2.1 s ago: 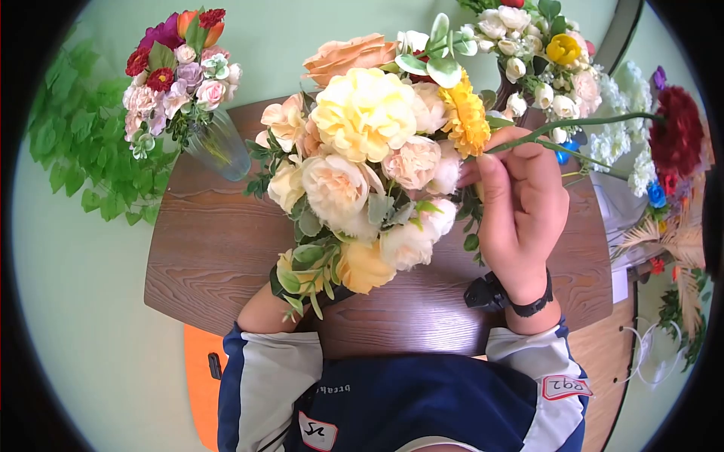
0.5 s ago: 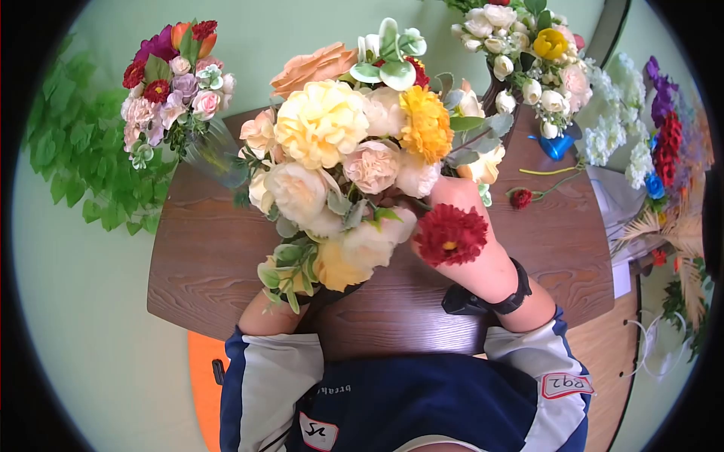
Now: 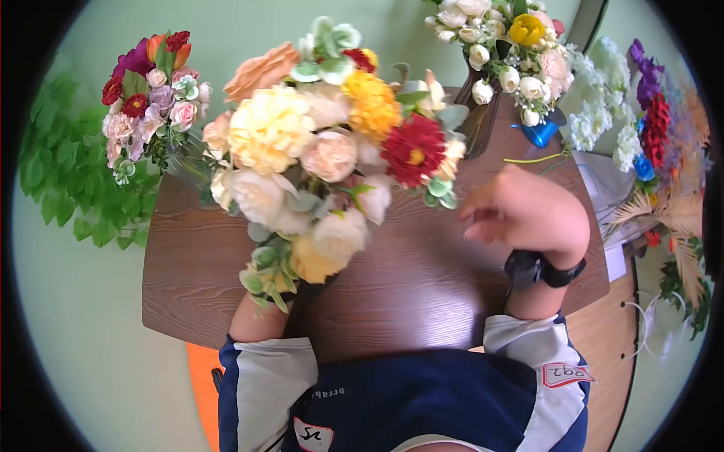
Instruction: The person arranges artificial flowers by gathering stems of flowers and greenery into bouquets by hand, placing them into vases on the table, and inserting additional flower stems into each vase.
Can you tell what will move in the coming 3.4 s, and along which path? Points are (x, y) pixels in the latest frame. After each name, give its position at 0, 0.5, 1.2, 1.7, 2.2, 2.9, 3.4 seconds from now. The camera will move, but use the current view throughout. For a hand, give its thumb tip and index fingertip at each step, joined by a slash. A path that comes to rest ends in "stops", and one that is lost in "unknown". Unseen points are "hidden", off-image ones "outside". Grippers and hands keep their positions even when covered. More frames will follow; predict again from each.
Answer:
peach, cream and yellow bouquet: (322, 158) (251, 132) (291, 137) (294, 141) (297, 141) (283, 139) (270, 135)
large red chrysanthemum stem: (413, 150) (306, 91) (358, 111) (373, 124) (375, 122) (349, 118) (328, 109)
small red flower stem: (508, 188) (508, 188) (508, 188) (511, 186) (467, 189) (367, 223) (354, 227)
pale ranunculus with bud and light green stem: (543, 158) (543, 158) (543, 158) (557, 153) (538, 156) (427, 192) (408, 172)
left hand: (280, 170)/(286, 170) (290, 149)/(288, 151) (300, 147)/(304, 159) (306, 145)/(310, 159) (319, 146)/(320, 162) (317, 148)/(315, 165) (306, 151)/(304, 169)
right hand: (476, 228)/(475, 221) (491, 166)/(492, 163) (533, 160)/(535, 164) (548, 165)/(551, 171) (515, 173)/(516, 178) (430, 197)/(423, 188) (401, 176)/(391, 165)

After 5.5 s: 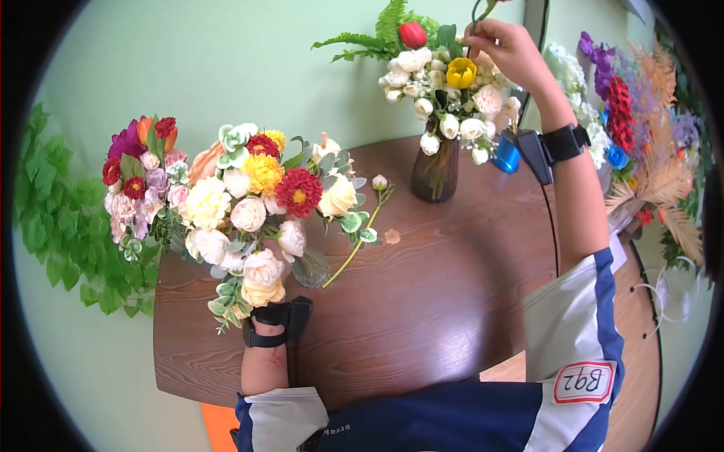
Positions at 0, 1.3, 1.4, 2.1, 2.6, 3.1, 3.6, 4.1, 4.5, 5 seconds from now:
peach, cream and yellow bouquet: hidden hidden hidden hidden hidden (255, 217) (256, 221) (255, 217) (270, 216) (339, 225)
large red chrysanthemum stem: hidden hidden hidden hidden hidden (297, 190) (298, 196) (300, 191) (320, 203) (424, 166)
small red flower stem: (486, 8) (438, 18) (469, 13) (476, 27) (462, 56) (472, 48) stops
pale ranunculus with bud and light green stem: (363, 234) (363, 234) (363, 234) (363, 234) (363, 234) (363, 234) (362, 240) (378, 228) (424, 149) (492, 268)
right hand: (470, 37)/(473, 39) (446, 51)/(451, 49) (468, 59)/(463, 55) (460, 34)/(456, 24) (473, 66)/(446, 51) (539, 57)/(535, 44) (360, 233)/(363, 219) (396, 241)/(395, 236) (422, 169)/(420, 171) (454, 275)/(464, 257)

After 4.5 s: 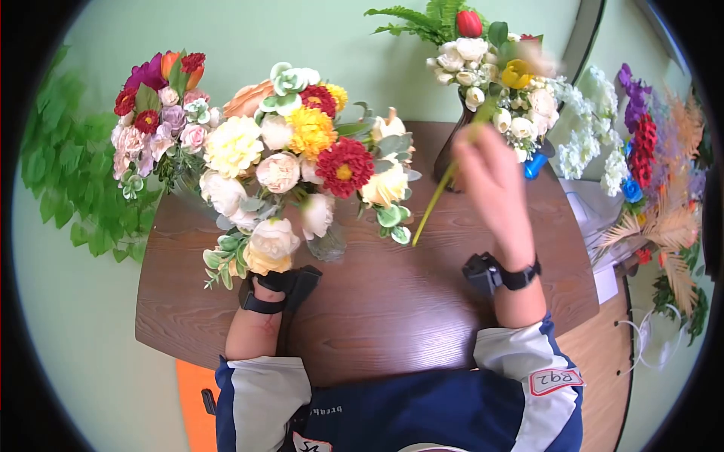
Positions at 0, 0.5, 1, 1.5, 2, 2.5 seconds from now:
peach, cream and yellow bouquet: (288, 172) (360, 194) (311, 166) (321, 179) (347, 196) (334, 192)
large red chrysanthemum stem: (344, 167) (459, 151) (378, 100) (403, 110) hidden hidden
pale ranunculus with bud and light green stem: (475, 130) (563, 253) (533, 212) (530, 199) (531, 163) (521, 165)
left hand: (312, 197)/(311, 202) (350, 216)/(357, 200) (322, 235)/(336, 209) (329, 205)/(346, 222) (347, 198)/(364, 207) (319, 223)/(338, 224)
right hand: (465, 150)/(462, 153) (503, 259)/(516, 242) (444, 218)/(442, 217) (430, 210)/(427, 211) (435, 203)/(430, 201) (409, 203)/(402, 191)

